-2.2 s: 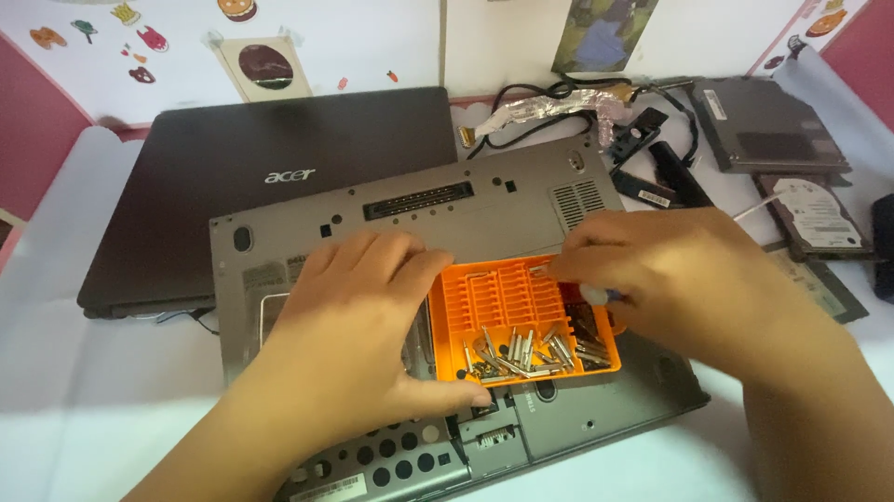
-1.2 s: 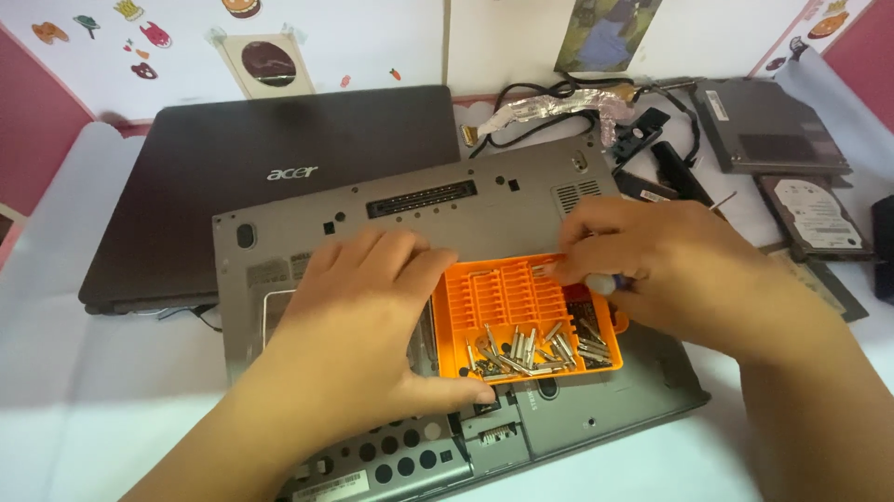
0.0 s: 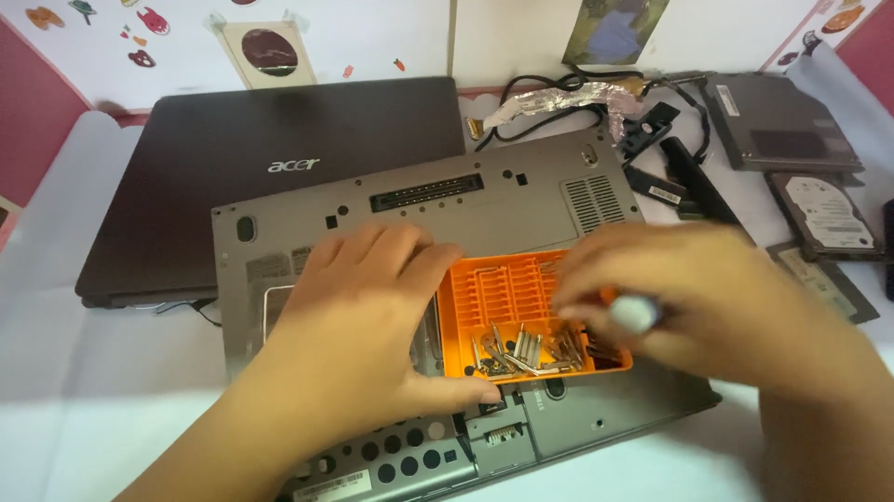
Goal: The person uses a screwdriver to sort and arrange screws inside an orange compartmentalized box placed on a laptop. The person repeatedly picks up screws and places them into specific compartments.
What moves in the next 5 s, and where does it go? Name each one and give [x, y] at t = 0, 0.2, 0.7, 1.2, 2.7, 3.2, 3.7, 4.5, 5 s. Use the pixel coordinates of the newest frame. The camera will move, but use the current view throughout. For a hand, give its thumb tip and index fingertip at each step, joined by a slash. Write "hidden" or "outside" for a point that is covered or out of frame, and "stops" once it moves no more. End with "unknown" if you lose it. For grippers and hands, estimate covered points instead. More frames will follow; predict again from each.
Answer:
orange compartment box: [531, 317] [533, 316] [531, 316] [531, 314] [534, 317] [535, 316] [528, 313] [522, 317] [510, 289]
blue screwdriver with gray cap: [641, 312] [691, 267] [676, 265] [662, 267] [624, 299] [629, 307] [619, 363] [602, 360] [661, 278]
left hand: [496, 405]/[454, 262] [494, 405]/[452, 260] [492, 402]/[450, 262] [494, 403]/[448, 265] [498, 401]/[451, 266] [497, 403]/[454, 261] [495, 402]/[453, 265] [495, 404]/[453, 264] [478, 376]/[431, 243]
right hand: [571, 323]/[562, 312] [640, 260]/[577, 236] [598, 281]/[571, 277] [599, 281]/[571, 273] [613, 274]/[600, 294] [612, 291]/[594, 296] [579, 352]/[546, 348] [567, 336]/[534, 348] [600, 247]/[561, 249]

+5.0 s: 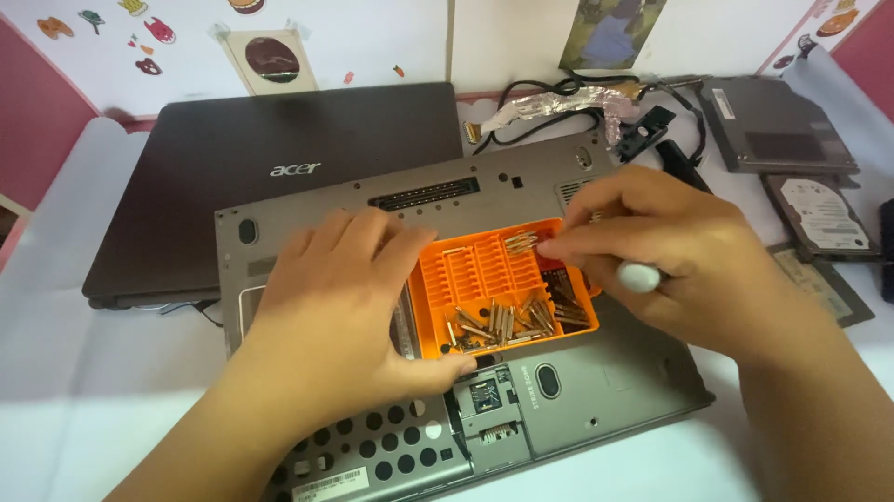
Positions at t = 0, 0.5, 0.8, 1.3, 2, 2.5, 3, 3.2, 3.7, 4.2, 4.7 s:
blue screwdriver with gray cap: [645, 276] [625, 262] [608, 272] [611, 268] [601, 287] [623, 276] [606, 249] [597, 248] [589, 266] [603, 333] [606, 339]
small metal screwdriver bit: [529, 247] [528, 250] [524, 252] [523, 252] [527, 258] [528, 259] [533, 260] [529, 262] [529, 265] [527, 254] [527, 254]
right hand: [587, 247]/[549, 248] [552, 255]/[540, 256] [553, 259]/[532, 257] [550, 259]/[535, 256] [595, 265]/[534, 267] [579, 273]/[535, 257] [545, 257]/[554, 266] [543, 255]/[556, 270] [543, 262]/[564, 276] [545, 359]/[522, 333] [551, 357]/[522, 336]

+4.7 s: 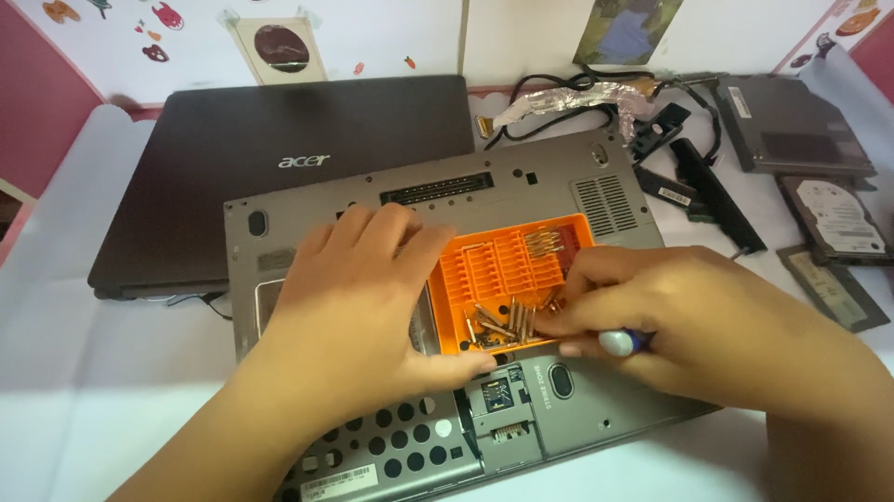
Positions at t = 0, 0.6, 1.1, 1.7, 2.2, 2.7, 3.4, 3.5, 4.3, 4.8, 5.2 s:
blue screwdriver with gray cap: [624, 340] [658, 311] [634, 272] [604, 291] [603, 301] [620, 284] [644, 263] [637, 265] [605, 290] [616, 278] [619, 283]
right hand: [567, 357]/[537, 335] [627, 323]/[576, 327] [612, 262]/[564, 249] [620, 275]/[547, 258] [624, 287]/[550, 270] [605, 261]/[559, 257] [582, 263]/[571, 253] [581, 263]/[573, 261] [620, 265]/[586, 274] [579, 265]/[565, 267] [582, 263]/[566, 264]

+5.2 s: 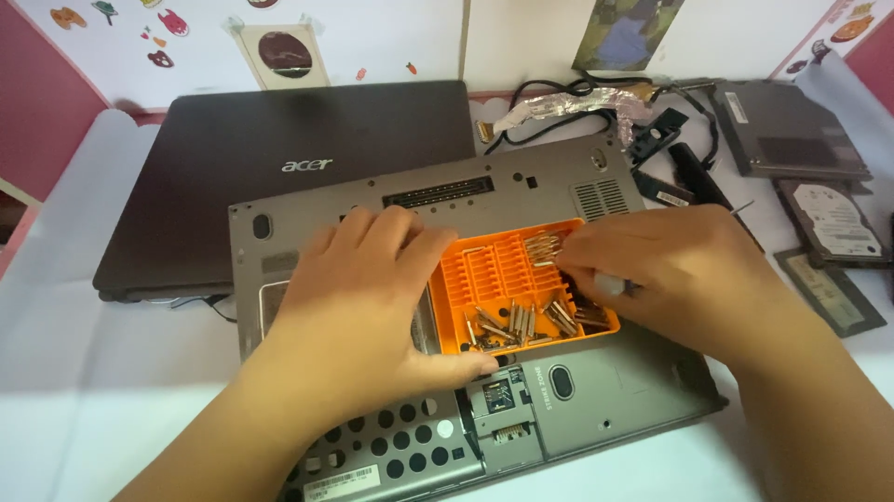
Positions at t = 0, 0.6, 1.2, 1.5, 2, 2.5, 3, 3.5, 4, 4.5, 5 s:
blue screwdriver with gray cap: [616, 283] [603, 300] [634, 299] [579, 346] [552, 335] [555, 331] [558, 329] [561, 319] [654, 256] [667, 261] [629, 293]
small metal screwdriver bit: hidden hidden hidden hidden hidden hidden hidden hidden hidden [571, 266] [548, 271]
right hand: [580, 264]/[565, 265] [588, 267]/[557, 285] [587, 287]/[552, 259] [516, 330]/[523, 320] [520, 335]/[525, 331] [526, 333]/[523, 333] [531, 332]/[526, 330] [528, 330]/[535, 324] [599, 249]/[570, 211] [588, 283]/[584, 272] [622, 272]/[559, 283]

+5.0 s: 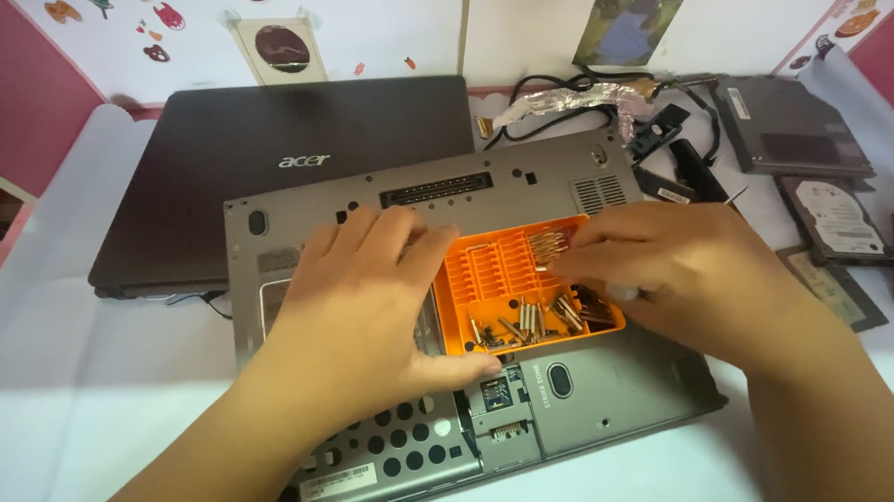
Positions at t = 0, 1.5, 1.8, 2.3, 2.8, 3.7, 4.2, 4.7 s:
blue screwdriver with gray cap: [629, 290] [613, 300] [620, 302] [601, 318] [592, 314] [639, 262] [617, 272] [604, 284]
right hand: [622, 269]/[559, 280] [641, 278]/[574, 262] [642, 282]/[568, 267] [613, 298]/[561, 270] [606, 302]/[567, 276] [584, 266]/[570, 259] [583, 268]/[576, 269] [615, 266]/[563, 260]

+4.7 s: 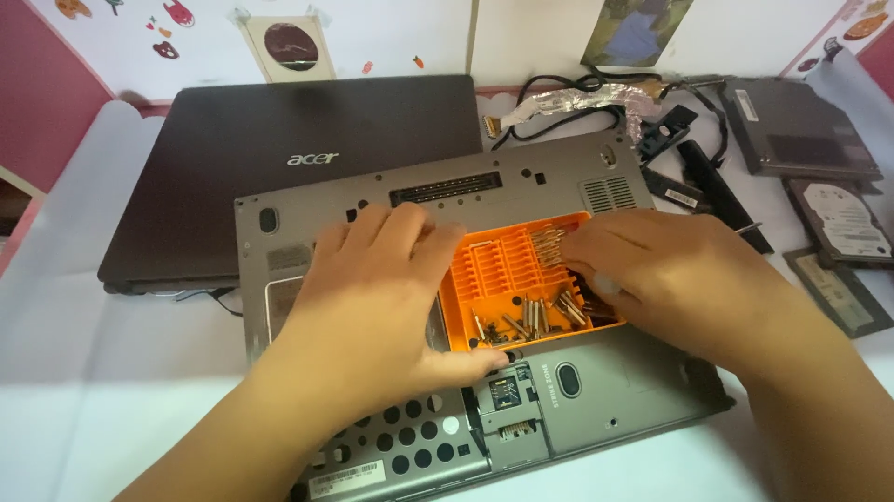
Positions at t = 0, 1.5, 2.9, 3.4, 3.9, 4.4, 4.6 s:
blue screwdriver with gray cap: [612, 283] [632, 314] [585, 339] [570, 328] [619, 284] [658, 262] [654, 263]
left hand: [502, 366]/[452, 243] [503, 370]/[460, 233] [505, 369]/[466, 237] [507, 365]/[469, 236] [509, 373]/[463, 240] stops
right hand: [624, 266]/[571, 259] [584, 315]/[587, 299] [534, 330]/[543, 330] [534, 329]/[552, 335] [561, 287]/[570, 284] [599, 258]/[584, 246] [576, 282]/[563, 241]

